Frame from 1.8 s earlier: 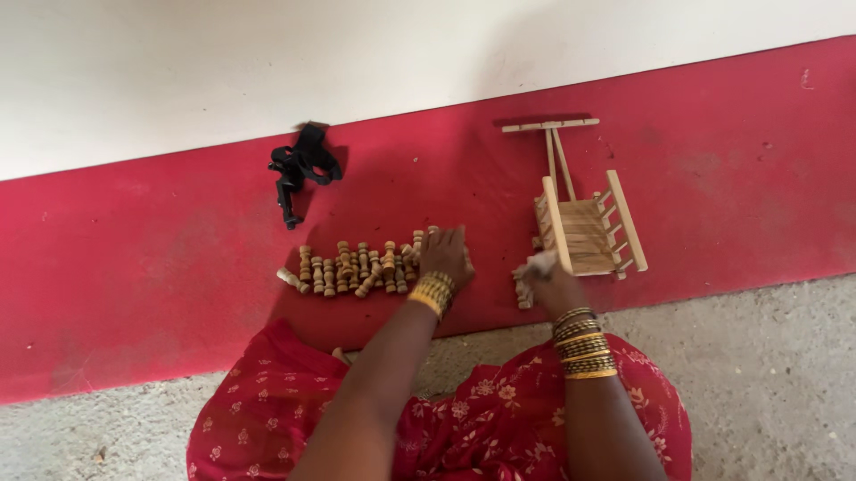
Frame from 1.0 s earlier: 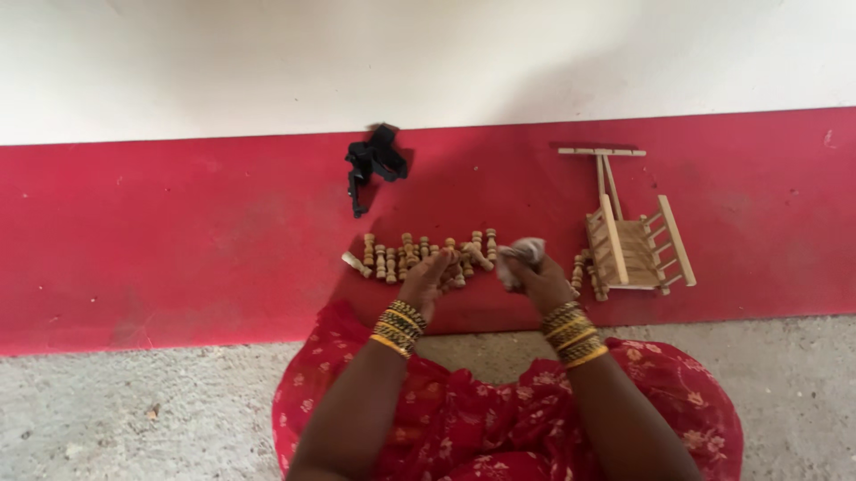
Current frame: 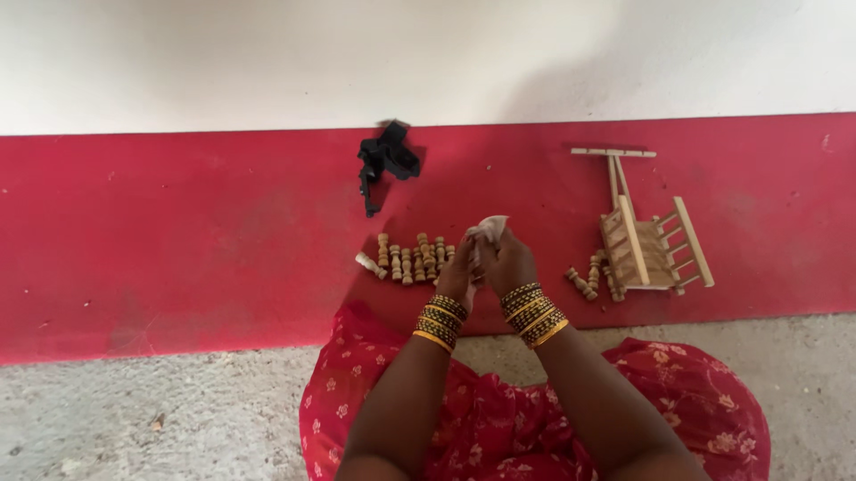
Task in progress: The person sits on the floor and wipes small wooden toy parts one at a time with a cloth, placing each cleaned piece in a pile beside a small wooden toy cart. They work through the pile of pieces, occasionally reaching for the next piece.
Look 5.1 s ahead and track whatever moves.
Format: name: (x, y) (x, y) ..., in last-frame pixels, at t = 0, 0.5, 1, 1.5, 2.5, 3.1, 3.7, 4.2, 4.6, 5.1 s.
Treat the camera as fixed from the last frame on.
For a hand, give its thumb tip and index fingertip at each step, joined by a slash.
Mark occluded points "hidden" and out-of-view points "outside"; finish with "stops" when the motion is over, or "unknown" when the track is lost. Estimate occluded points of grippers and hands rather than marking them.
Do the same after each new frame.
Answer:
small whitish cloth: (488, 231) (494, 234) (510, 270) (521, 288) (528, 273) (533, 309) (555, 289) (568, 299) (560, 296) (564, 286)
turned wooden spindle: hidden hidden (497, 264) (508, 275) (532, 299) (516, 291) (524, 300) (575, 284) stops
left hand: (469, 236)/(485, 243) (469, 242)/(484, 247) (516, 283)/(467, 216) (526, 293)/(487, 225) (535, 313)/(513, 241) (513, 310)/(488, 240) (514, 327)/(497, 272) (573, 306)/(544, 256) (511, 281)/(510, 245) (480, 262)/(472, 257)
right hand: (486, 233)/(498, 228) (487, 239)/(492, 231) (509, 270)/(506, 275) (516, 279)/(513, 285) (526, 277)/(525, 286) (535, 317)/(531, 314) (555, 296)/(554, 290) (562, 308)/(568, 299) (560, 309)/(566, 299) (557, 294)/(559, 279)

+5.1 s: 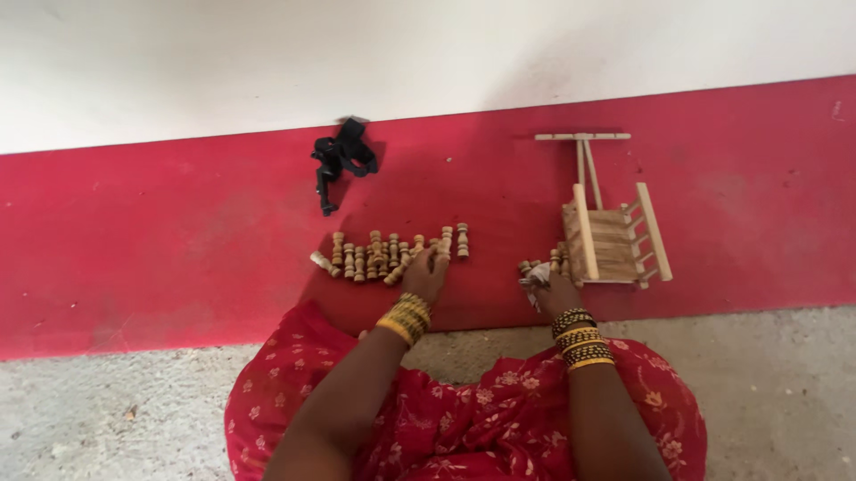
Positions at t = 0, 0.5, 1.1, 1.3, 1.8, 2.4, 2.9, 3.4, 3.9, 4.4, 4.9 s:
small whitish cloth: (538, 277) (525, 272) (437, 269) (457, 258) (457, 263) (460, 262) (436, 293) (465, 261) (434, 264) (467, 231) (469, 255)
turned wooden spindle: (436, 247) (408, 278) (417, 267) (432, 285) (431, 285) (429, 290) (443, 281) (436, 290) (434, 275) (431, 260) (440, 259)
left hand: (445, 255)/(441, 249) (393, 251)/(427, 250) (412, 253)/(457, 256) (412, 260)/(462, 258) (413, 259)/(455, 263) (409, 261)/(456, 263) (418, 265)/(457, 271) (423, 258)/(459, 261) (412, 241)/(448, 244) (429, 237)/(453, 240) (452, 243)/(468, 253)
right hand: (529, 285)/(534, 269) (517, 273)/(516, 267) (436, 273)/(434, 280) (445, 265)/(447, 280) (458, 265)/(464, 262) (453, 275)/(457, 280) (436, 285)/(436, 290) (462, 269)/(463, 274) (440, 249)/(440, 260) (462, 237)/(471, 231) (464, 254)/(471, 249)

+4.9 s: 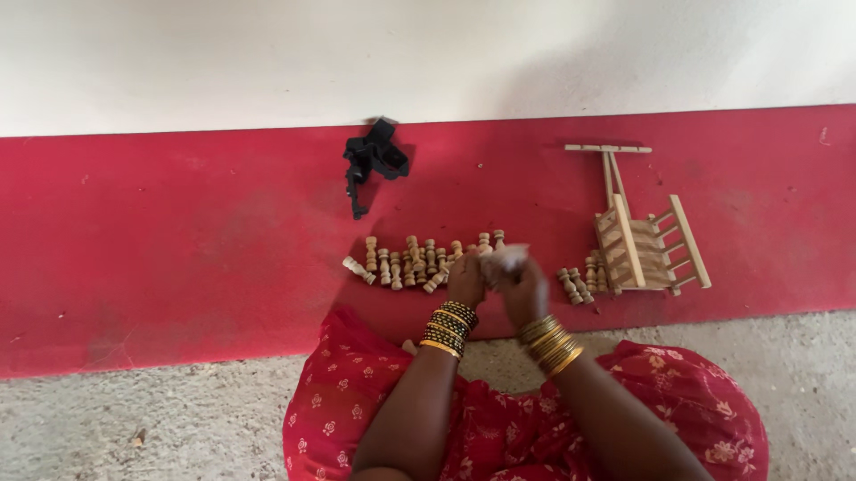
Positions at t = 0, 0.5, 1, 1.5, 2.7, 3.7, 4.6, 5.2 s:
small whitish cloth: (503, 262) (496, 281) (512, 322) (589, 278) (559, 276) (505, 217) (505, 232) (513, 232)
turned wooden spindle: (481, 265) (486, 265) (480, 275) (510, 305) hidden hidden (572, 296) (572, 296)
pale turned wooden spindle: (499, 239) (499, 239) (499, 239) (499, 239) (437, 266) (486, 239) (486, 255) (486, 244)
left hand: (476, 250)/(492, 260) (492, 259)/(486, 258) (473, 257)/(487, 268) (511, 309)/(507, 293) (414, 255)/(438, 269) (477, 234)/(493, 243) (480, 242)/(492, 240) (490, 247)/(501, 242)
right hand: (499, 260)/(504, 255) (496, 276)/(495, 275) (505, 329)/(513, 327) (575, 281)/(579, 275) (549, 280)/(551, 280) (494, 223)/(501, 230) (499, 237)/(502, 240) (507, 238)/(507, 243)

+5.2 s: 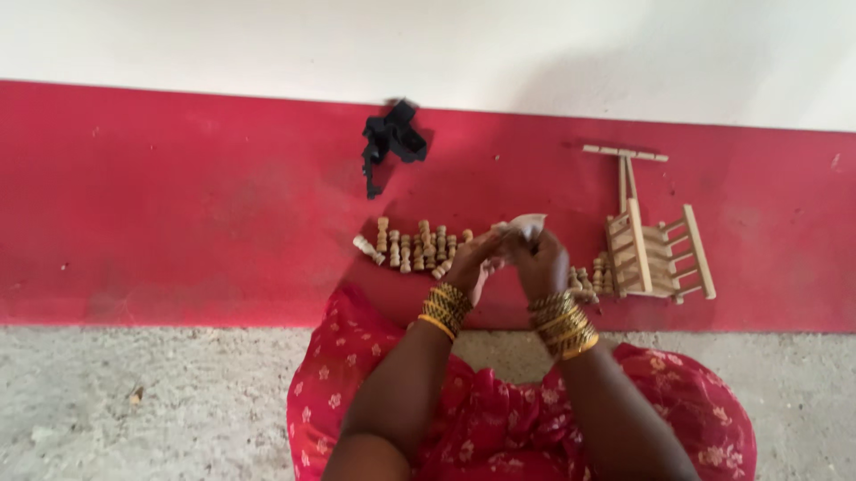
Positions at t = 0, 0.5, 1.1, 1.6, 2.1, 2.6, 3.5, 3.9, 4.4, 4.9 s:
small whitish cloth: (524, 226) (535, 249) (532, 281) (546, 269) (537, 262) (525, 272) (527, 288) (664, 296) (630, 278) (632, 277)
pale turned wooden spindle: (498, 234) (526, 267) (513, 254) (538, 283) (528, 272) (514, 257) (515, 265) (490, 286) (567, 289) (562, 288)
left hand: (501, 238)/(511, 235) (538, 281)/(509, 214) (532, 274)/(503, 211) (552, 295)/(537, 230) (542, 288)/(524, 225) (536, 278)/(511, 218) (531, 289)/(510, 227) (502, 309)/(487, 255) (575, 305)/(556, 261) (548, 275)/(563, 254)
right hand: (518, 231)/(517, 235) (540, 262)/(537, 251) (535, 272)/(530, 269) (551, 272)/(547, 265) (542, 269)/(542, 267) (529, 273)/(530, 267) (530, 289)/(533, 288) (651, 287)/(656, 283) (622, 274)/(626, 267) (628, 274)/(629, 268)

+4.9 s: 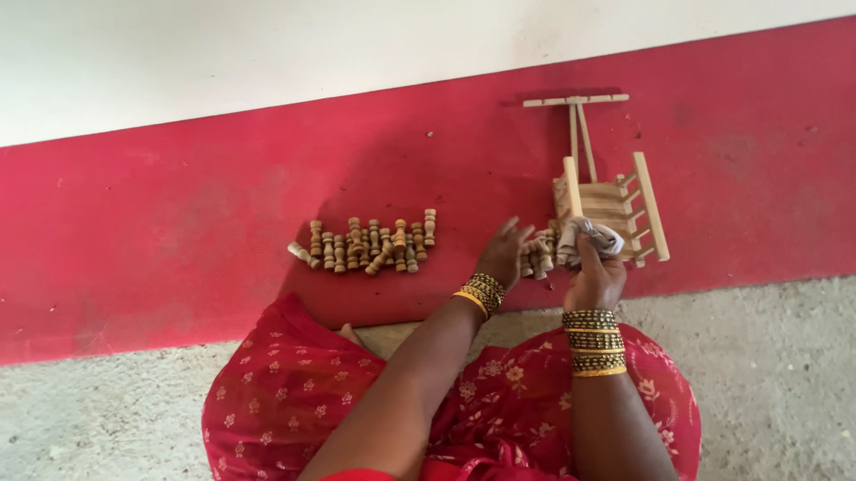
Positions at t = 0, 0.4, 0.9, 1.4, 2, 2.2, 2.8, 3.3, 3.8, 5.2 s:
small whitish cloth: (590, 239) (578, 236) (558, 236) (503, 231) (467, 208) (446, 215) (443, 235) (445, 232) (438, 246) (442, 245)
light turned wooden spindle: (429, 226) (417, 233) (402, 242) (402, 229) (412, 244) (399, 232) (418, 229) (410, 231) hidden (420, 268)
left hand: (516, 245)/(530, 221) (430, 246)/(441, 207) (389, 238)/(412, 245) (394, 216)/(414, 223) (410, 213)/(429, 226) (427, 225)/(436, 225) (403, 224)/(439, 214) (405, 239)/(432, 217) (395, 238)/(443, 226) (432, 247)/(452, 237)
right hand: (585, 237)/(587, 229) (572, 234)/(573, 227) (551, 236)/(548, 228) (495, 230)/(496, 229) (460, 204)/(464, 215) (437, 219)/(446, 217) (440, 243)/(444, 243) (437, 238)/(449, 227) (437, 251)/(441, 248) (439, 258)/(443, 256)

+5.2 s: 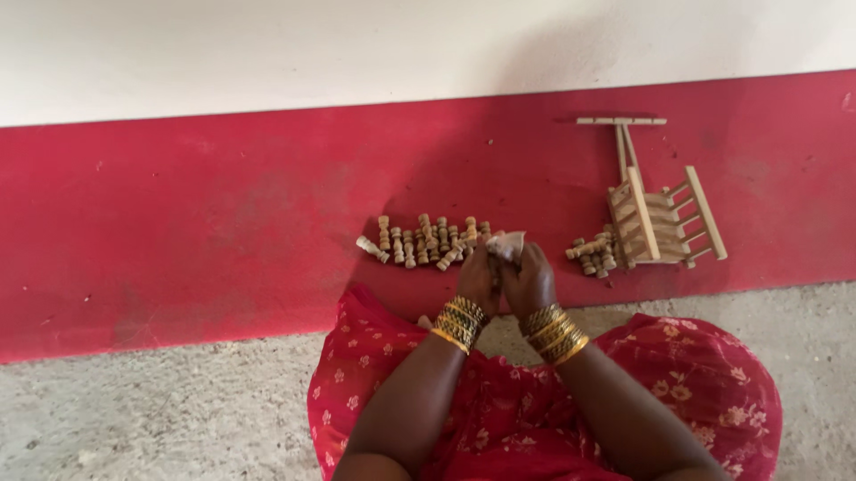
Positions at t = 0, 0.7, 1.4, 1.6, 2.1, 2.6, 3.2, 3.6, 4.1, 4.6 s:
small whitish cloth: (504, 246) (513, 253) (540, 287) (568, 265) (611, 245) (599, 243) (586, 244) (587, 251) (529, 227) (503, 257)
light turned wooden spindle: (492, 265) (494, 265) (472, 275) (474, 279) (563, 268) (571, 261) stops
orange-brown turned wooden spindle: (471, 230) (471, 230) (471, 230) (471, 230) (471, 230) (471, 232) (471, 235) (479, 234) (496, 232) (500, 231)
left hand: (490, 248)/(504, 241) (485, 239)/(509, 239) (459, 251)/(466, 252) (473, 273)/(467, 262) (552, 272)/(539, 253) (467, 249)/(453, 208) (459, 248)/(442, 214) (471, 241)/(482, 216) (477, 213)/(509, 211) (463, 219)/(511, 218)
right hand: (502, 258)/(505, 256) (509, 263)/(513, 261) (534, 296)/(540, 305) (557, 269)/(563, 281) (600, 245)/(602, 237) (589, 243)/(591, 235) (575, 246)/(579, 239) (576, 253)/(576, 245) (515, 233)/(516, 241) (499, 243)/(505, 246)

